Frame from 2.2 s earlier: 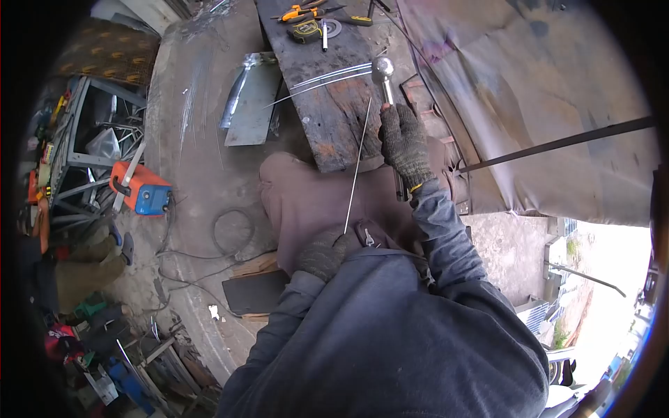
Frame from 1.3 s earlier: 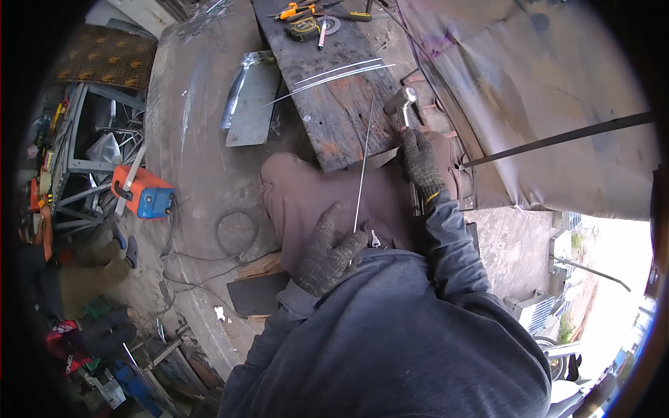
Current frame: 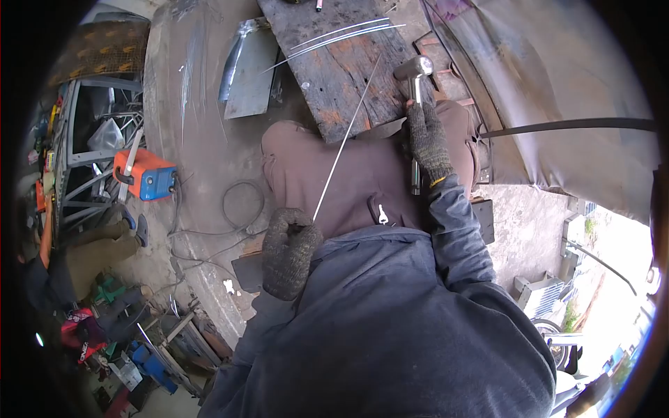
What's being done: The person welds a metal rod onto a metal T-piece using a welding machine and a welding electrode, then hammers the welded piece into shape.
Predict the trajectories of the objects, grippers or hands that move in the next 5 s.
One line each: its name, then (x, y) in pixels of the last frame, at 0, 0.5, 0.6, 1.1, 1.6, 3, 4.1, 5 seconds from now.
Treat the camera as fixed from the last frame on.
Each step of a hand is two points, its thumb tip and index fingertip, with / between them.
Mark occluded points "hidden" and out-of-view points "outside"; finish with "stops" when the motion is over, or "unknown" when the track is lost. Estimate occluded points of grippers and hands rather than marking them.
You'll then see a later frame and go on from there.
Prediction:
steel hammer with shiny handle: (416, 97) (415, 96) (415, 96) (394, 80) (400, 76) (398, 58) (412, 80) (412, 77)
thin straight metal rod: (346, 138) (361, 136) (361, 135) (361, 138) (362, 135) (363, 133) (370, 128) (372, 129)
left hand: (313, 232)/(306, 223) (337, 226)/(336, 205) (340, 225)/(339, 204) (340, 226)/(338, 205) (339, 225)/(337, 205) (334, 225)/(337, 210) (354, 215)/(352, 215) (361, 217)/(356, 217)
right hand: (411, 104)/(406, 116) (406, 109)/(410, 109) (410, 105)/(409, 113) (389, 88)/(395, 96) (394, 89)/(396, 103) (393, 69)/(402, 76) (408, 90)/(411, 94) (407, 88)/(408, 96)

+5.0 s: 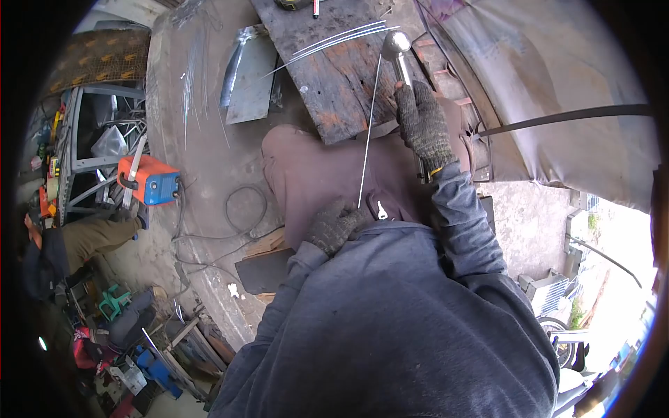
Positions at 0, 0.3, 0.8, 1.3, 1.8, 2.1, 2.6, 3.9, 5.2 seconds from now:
steel hammer with shiny handle: (405, 76) (396, 78) (398, 67) (405, 59) (407, 69) (408, 70) (408, 59) (397, 94) (395, 125)
right hand: (400, 88)/(402, 96) (394, 91)/(400, 95) (394, 77)/(398, 86) (399, 68)/(404, 83) (402, 76)/(409, 85) (403, 78)/(407, 84) (402, 71)/(408, 79) (395, 107)/(400, 117) (394, 150)/(395, 139)

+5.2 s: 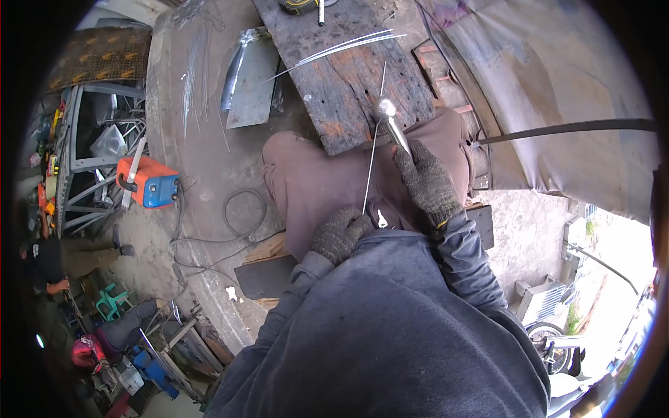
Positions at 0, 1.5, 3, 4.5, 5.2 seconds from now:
steel hammer with shiny handle: (398, 137) (422, 115) (422, 117) (397, 89) (409, 100)
thin straight metal rod: (374, 141) (436, 127) (382, 117) (378, 134) (380, 129)
left hand: (365, 221)/(360, 220) (453, 169)/(408, 96) (377, 196)/(376, 198) (373, 212)/(372, 214) (376, 211)/(374, 213)
right hand: (397, 162)/(398, 151) (417, 128)/(416, 136) (416, 130)/(416, 139) (395, 100)/(402, 115) (407, 108)/(411, 122)

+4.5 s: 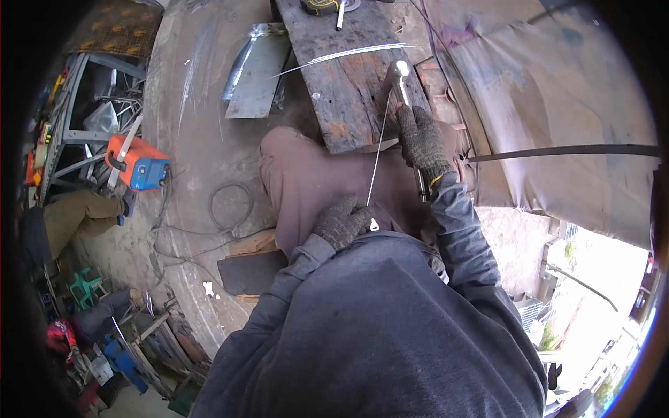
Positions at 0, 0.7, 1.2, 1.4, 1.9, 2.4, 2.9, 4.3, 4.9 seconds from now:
steel hammer with shiny handle: (405, 98) (415, 110) (414, 116) (413, 112) (411, 80) (427, 105) (427, 105) (427, 109) (420, 101)
thin straight metal rod: (380, 139) (383, 134) (383, 134) (383, 134) (383, 135) (400, 134) (436, 109) (389, 144) (384, 136)
left hand: (368, 213)/(366, 215) (371, 213)/(368, 215) (371, 213)/(368, 217) (371, 214)/(368, 218) (372, 212)/(371, 212) (387, 186)/(400, 196) (425, 118)/(450, 134) (381, 209)/(384, 223) (373, 214)/(368, 210)
right hand: (403, 108)/(405, 124) (413, 117)/(414, 131) (410, 122)/(412, 136) (408, 122)/(409, 134) (409, 85)/(411, 98) (420, 111)/(417, 126) (422, 113)/(417, 123) (420, 114)/(418, 124) (415, 112)/(414, 125)

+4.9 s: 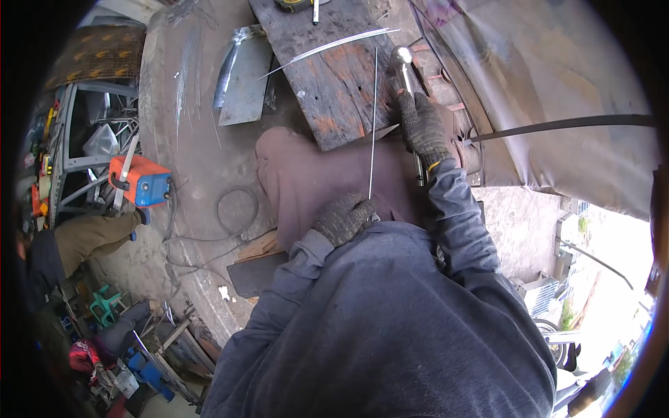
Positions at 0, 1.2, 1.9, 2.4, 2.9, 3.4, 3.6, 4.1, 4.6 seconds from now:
steel hammer with shiny handle: (408, 85) (389, 63) (387, 57) (403, 69) (405, 70) (406, 69) (406, 70) (404, 71) (396, 67)
thin straight metal rod: (374, 125) (373, 130) (374, 128) (379, 118) (395, 77) (393, 78) (396, 84) (379, 135) (372, 127)
left hand: (370, 208)/(367, 203) (366, 214)/(372, 207) (362, 216)/(370, 217) (362, 169)/(385, 174) (387, 100)/(419, 104) (383, 104)/(420, 103) (385, 107)/(421, 110) (380, 207)/(388, 219) (370, 215)/(370, 212)
right hand: (404, 97)/(406, 110) (386, 68)/(395, 80) (386, 65)/(393, 73) (400, 77)/(401, 91) (406, 76)/(403, 91) (404, 76)/(403, 93) (408, 78)/(405, 87) (403, 78)/(403, 88) (394, 76)/(398, 89)

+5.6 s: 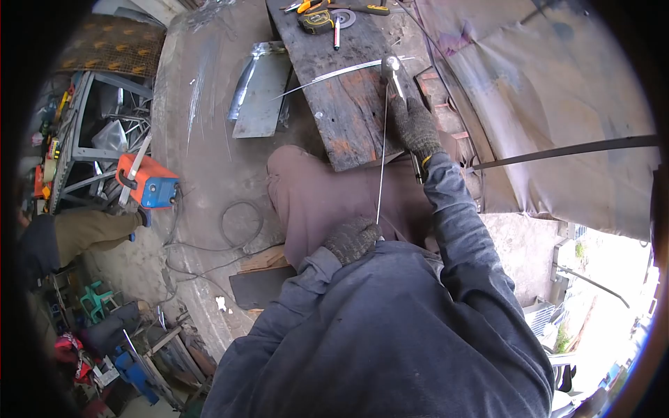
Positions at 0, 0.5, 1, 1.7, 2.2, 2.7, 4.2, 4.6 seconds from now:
steel hammer with shiny handle: (398, 91) (413, 93) (416, 96) (418, 97) (418, 98) (418, 97) (417, 98) (418, 120)
thin straight metal rod: (384, 155) (383, 157) (416, 123) (417, 109) (419, 115) (416, 112) (384, 142) (385, 141)
left hand: (373, 239)/(375, 234) (376, 236)/(376, 238) (410, 133)/(435, 150) (412, 132)/(434, 126) (411, 129)/(435, 129) (407, 136)/(434, 132) (385, 202)/(386, 211) (385, 202)/(384, 203)
right hand: (399, 98)/(402, 101) (411, 99)/(416, 111) (412, 106)/(414, 114) (407, 110)/(412, 116) (398, 121)/(410, 107) (414, 103)/(416, 117) (414, 105)/(415, 116) (411, 138)/(413, 140)

